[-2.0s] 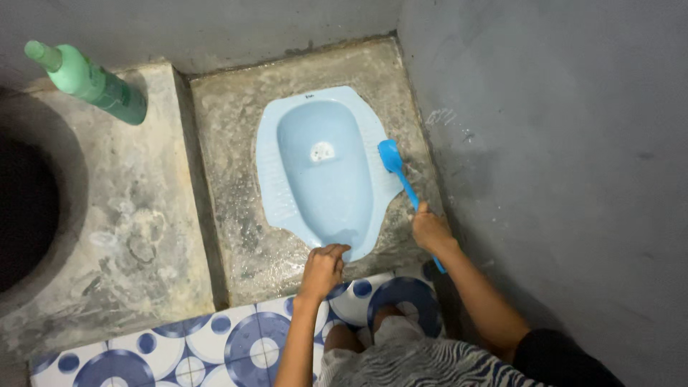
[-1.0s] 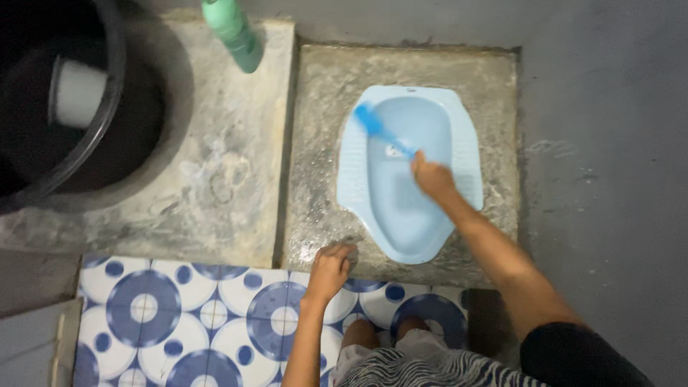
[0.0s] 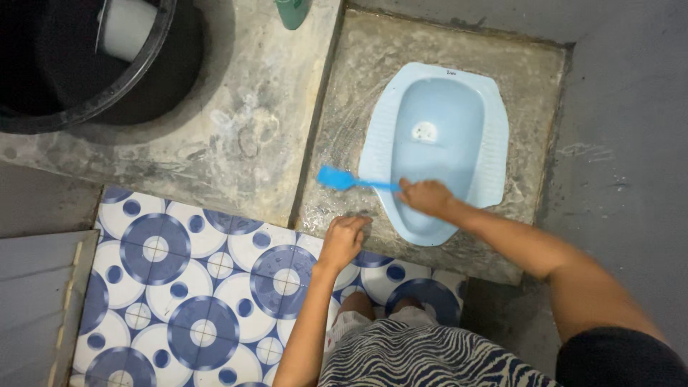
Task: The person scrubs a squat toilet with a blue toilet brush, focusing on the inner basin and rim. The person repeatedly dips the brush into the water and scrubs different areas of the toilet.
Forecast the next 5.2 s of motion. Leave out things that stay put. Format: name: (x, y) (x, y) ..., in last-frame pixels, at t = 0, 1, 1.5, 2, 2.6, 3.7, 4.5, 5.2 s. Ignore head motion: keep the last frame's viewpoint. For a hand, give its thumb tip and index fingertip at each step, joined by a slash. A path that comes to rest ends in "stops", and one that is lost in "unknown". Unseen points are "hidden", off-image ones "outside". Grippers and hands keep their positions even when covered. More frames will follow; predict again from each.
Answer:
blue toilet brush: (387, 187) (453, 101) (375, 85) (526, 162) (502, 157) (423, 193) (408, 169) (423, 187)
left hand: (359, 232)/(370, 219) (353, 242)/(363, 230) (355, 247)/(366, 236) (379, 249)/(389, 240) (432, 250)/(446, 244) (365, 246)/(377, 234) (389, 261)/(400, 249) (379, 257)/(390, 243)
right hand: (400, 190)/(411, 182) (454, 113)/(464, 110) (374, 95)/(379, 93) (517, 164)/(521, 171) (500, 173)/(502, 172) (424, 203)/(432, 200) (414, 185)/(425, 183) (432, 197)/(439, 192)

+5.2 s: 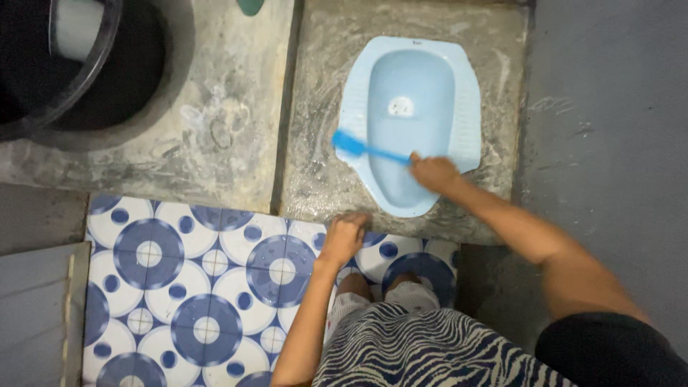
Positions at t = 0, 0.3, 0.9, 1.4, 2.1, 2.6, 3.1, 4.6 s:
blue toilet brush: (400, 159) (388, 172) (412, 150) (402, 156) (496, 185) (475, 187) (472, 201) (472, 191)
left hand: (361, 232)/(370, 217) (361, 226)/(371, 212) (359, 228)/(369, 213) (363, 226)/(374, 213) (375, 224)/(388, 212) (385, 221)/(396, 211) (387, 222)/(400, 212) (395, 218)/(408, 207)
right hand: (410, 168)/(416, 161) (400, 171)/(409, 166) (417, 165)/(429, 161) (413, 167)/(424, 162) (492, 159)/(503, 139) (467, 168)/(470, 142) (459, 184)/(454, 168) (467, 155)/(467, 155)

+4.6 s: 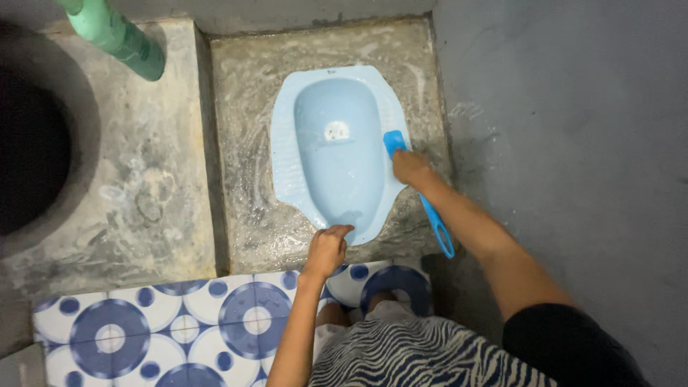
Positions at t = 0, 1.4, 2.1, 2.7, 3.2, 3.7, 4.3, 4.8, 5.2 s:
blue toilet brush: (420, 191) (426, 163) (421, 203) (426, 196) (424, 204) (419, 195) (415, 189) (422, 174) (387, 105)
left hand: (340, 242)/(351, 228) (340, 238)/(350, 221) (339, 232)/(349, 216) (334, 237)/(344, 222) (332, 238)/(341, 223) (322, 234)/(330, 219) (319, 235)/(328, 219) stops
right hand: (406, 158)/(407, 158) (404, 132)/(404, 126) (398, 158)/(401, 165) (403, 160)/(403, 145) (400, 168)/(401, 155) (393, 155)/(393, 142) (395, 156)/(394, 140) (397, 138)/(393, 126) (373, 84)/(371, 78)

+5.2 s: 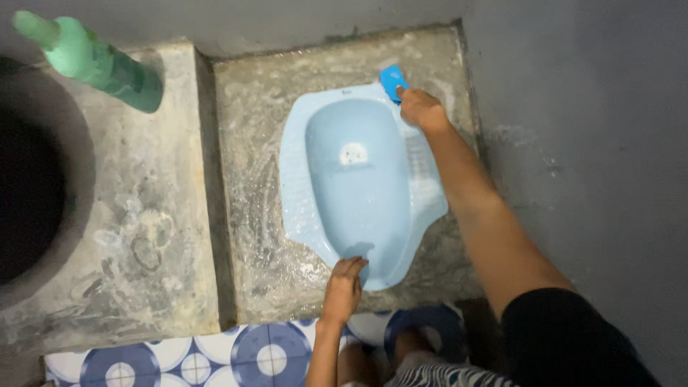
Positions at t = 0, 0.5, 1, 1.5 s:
blue toilet brush: (424, 127) (452, 139) (456, 249) (456, 272)
left hand: (353, 278)/(365, 261) (360, 271)/(372, 254) (366, 280)/(380, 264) (367, 287)/(382, 271)
right hand: (409, 104)/(406, 97) (432, 107)/(432, 104) (438, 210)/(437, 188) (435, 229)/(433, 204)

